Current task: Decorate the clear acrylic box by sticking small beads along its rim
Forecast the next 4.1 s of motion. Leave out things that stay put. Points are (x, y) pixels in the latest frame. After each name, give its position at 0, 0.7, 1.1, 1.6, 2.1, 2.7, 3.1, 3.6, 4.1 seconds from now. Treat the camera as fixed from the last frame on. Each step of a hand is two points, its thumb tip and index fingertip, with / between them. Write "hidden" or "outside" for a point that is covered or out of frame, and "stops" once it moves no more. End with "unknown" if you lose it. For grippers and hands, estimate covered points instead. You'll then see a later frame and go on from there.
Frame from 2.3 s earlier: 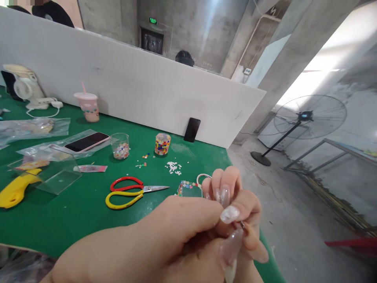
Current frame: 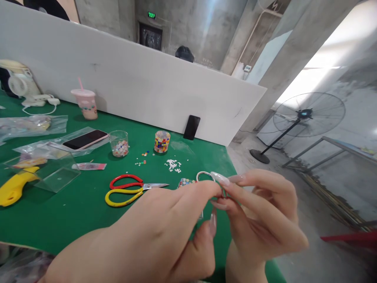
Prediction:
left hand: (197, 211)/(220, 201) (202, 213)/(217, 218) (203, 205)/(211, 224) (209, 200)/(216, 225) (211, 204)/(218, 226) (213, 203)/(206, 222) (216, 197)/(213, 220) (196, 172)/(196, 190) (177, 164)/(173, 163)

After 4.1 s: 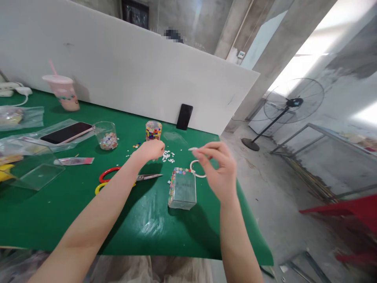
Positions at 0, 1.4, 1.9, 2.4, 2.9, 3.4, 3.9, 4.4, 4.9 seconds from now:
clear acrylic box with beaded rim: (183, 189) (183, 189) (183, 189) (183, 189) (183, 188) (186, 194) (186, 200) stops
left hand: (170, 154)/(165, 153) (170, 145)/(165, 148) (171, 141)/(165, 147) (173, 142)/(166, 147) (188, 160)/(180, 165) (189, 165)/(190, 170) (176, 155)/(175, 152) (193, 184)/(192, 181) (193, 183)/(188, 185)
right hand: (197, 154)/(192, 155) (183, 168)/(183, 170) (181, 164)/(181, 164) (182, 163)/(181, 164) (194, 160)/(189, 161) (207, 161)/(196, 158) (210, 169)/(196, 162) stops

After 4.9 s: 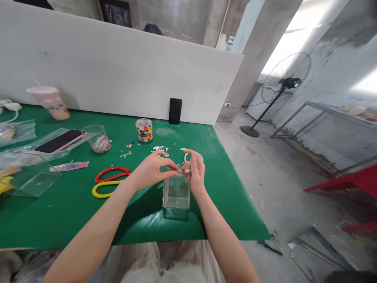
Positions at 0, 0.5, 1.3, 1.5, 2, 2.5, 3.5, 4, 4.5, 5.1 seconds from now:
clear acrylic box with beaded rim: (177, 189) (179, 190) (179, 190) (179, 189) (178, 188) (167, 178) (171, 177) stops
left hand: (180, 171)/(176, 174) (180, 168)/(179, 174) (181, 165)/(178, 174) (182, 166)/(178, 174) (183, 164)/(177, 174) (162, 153)/(165, 156) (146, 157)/(142, 153) (146, 160)/(142, 156) (146, 162)/(140, 158) (127, 149)/(122, 146)
right hand: (194, 155)/(184, 152) (195, 154)/(183, 154) (197, 154)/(185, 153) (198, 154)/(185, 153) (195, 155)/(183, 154) (193, 156)/(198, 151) (186, 168)/(191, 163) unknown

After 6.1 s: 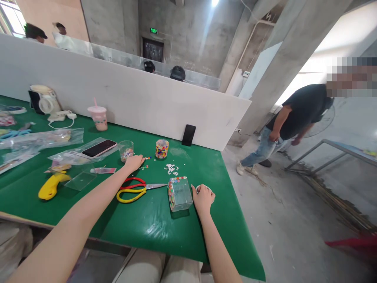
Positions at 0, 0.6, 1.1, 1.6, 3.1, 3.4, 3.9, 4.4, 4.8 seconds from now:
thin white tape roll: (205, 195) (205, 195) (205, 195) (207, 195) (191, 220) (189, 223) (186, 223) (187, 225) (190, 226)
left hand: (144, 163)/(142, 159) (150, 162)/(148, 158) (154, 157)/(152, 153) (145, 187)/(144, 195) (169, 217)/(173, 214) (170, 227)/(174, 220) (171, 232)/(176, 223) (174, 234)/(178, 229) (177, 231)/(180, 232)
right hand: (195, 189)/(199, 186) (195, 190)/(199, 188) (195, 190)/(199, 187) (196, 189)/(199, 187) (210, 225)/(199, 232) (209, 222)/(198, 233) (206, 220)/(194, 230) (204, 221)/(197, 235) (204, 222)/(196, 236)

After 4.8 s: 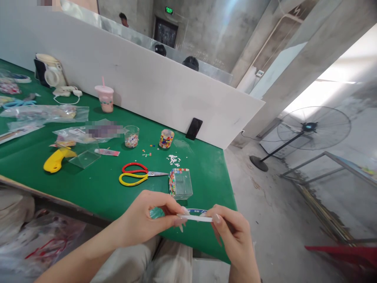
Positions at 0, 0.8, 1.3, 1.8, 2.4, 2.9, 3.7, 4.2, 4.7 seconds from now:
thin white tape roll: (197, 215) (198, 207) (196, 203) (189, 215) (201, 181) (205, 180) stops
small colored bead: hidden hidden hidden (166, 166) (159, 181) hidden hidden hidden hidden
left hand: (184, 219)/(186, 220) (188, 217)/(187, 206) (186, 198)/(185, 193) (167, 172)/(162, 167) (162, 185)/(156, 178) (190, 195)/(180, 186) (201, 220)/(204, 243) (204, 217)/(202, 234) (204, 209)/(202, 227)
right hand: (211, 213)/(200, 225) (211, 206)/(203, 218) (204, 204)/(198, 215) (202, 225)/(189, 227) (198, 182)/(202, 177) (193, 209)/(194, 192) (214, 225)/(213, 210) (227, 236)/(216, 201) (218, 217)/(213, 198)

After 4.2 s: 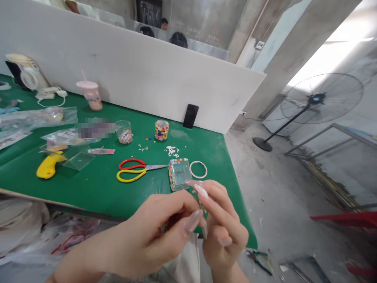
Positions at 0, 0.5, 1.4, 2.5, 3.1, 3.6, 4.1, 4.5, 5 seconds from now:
small colored bead: hidden hidden (201, 198) (209, 204) (218, 196) (224, 193) (219, 163) (210, 150) hidden
left hand: (192, 214)/(191, 233) (192, 205)/(190, 225) (198, 202)/(191, 222) (211, 205)/(200, 227) (220, 200)/(213, 222) (227, 193)/(218, 220) (220, 164)/(210, 189) (209, 149)/(208, 172) (211, 140)/(194, 161)
right hand: (217, 236)/(201, 196) (209, 212)/(200, 192) (213, 191)/(196, 198) (218, 200)/(203, 204) (224, 190)/(212, 193) (228, 185)/(219, 190) (223, 156)/(216, 157) (215, 144)/(204, 150) (207, 145)/(197, 148)

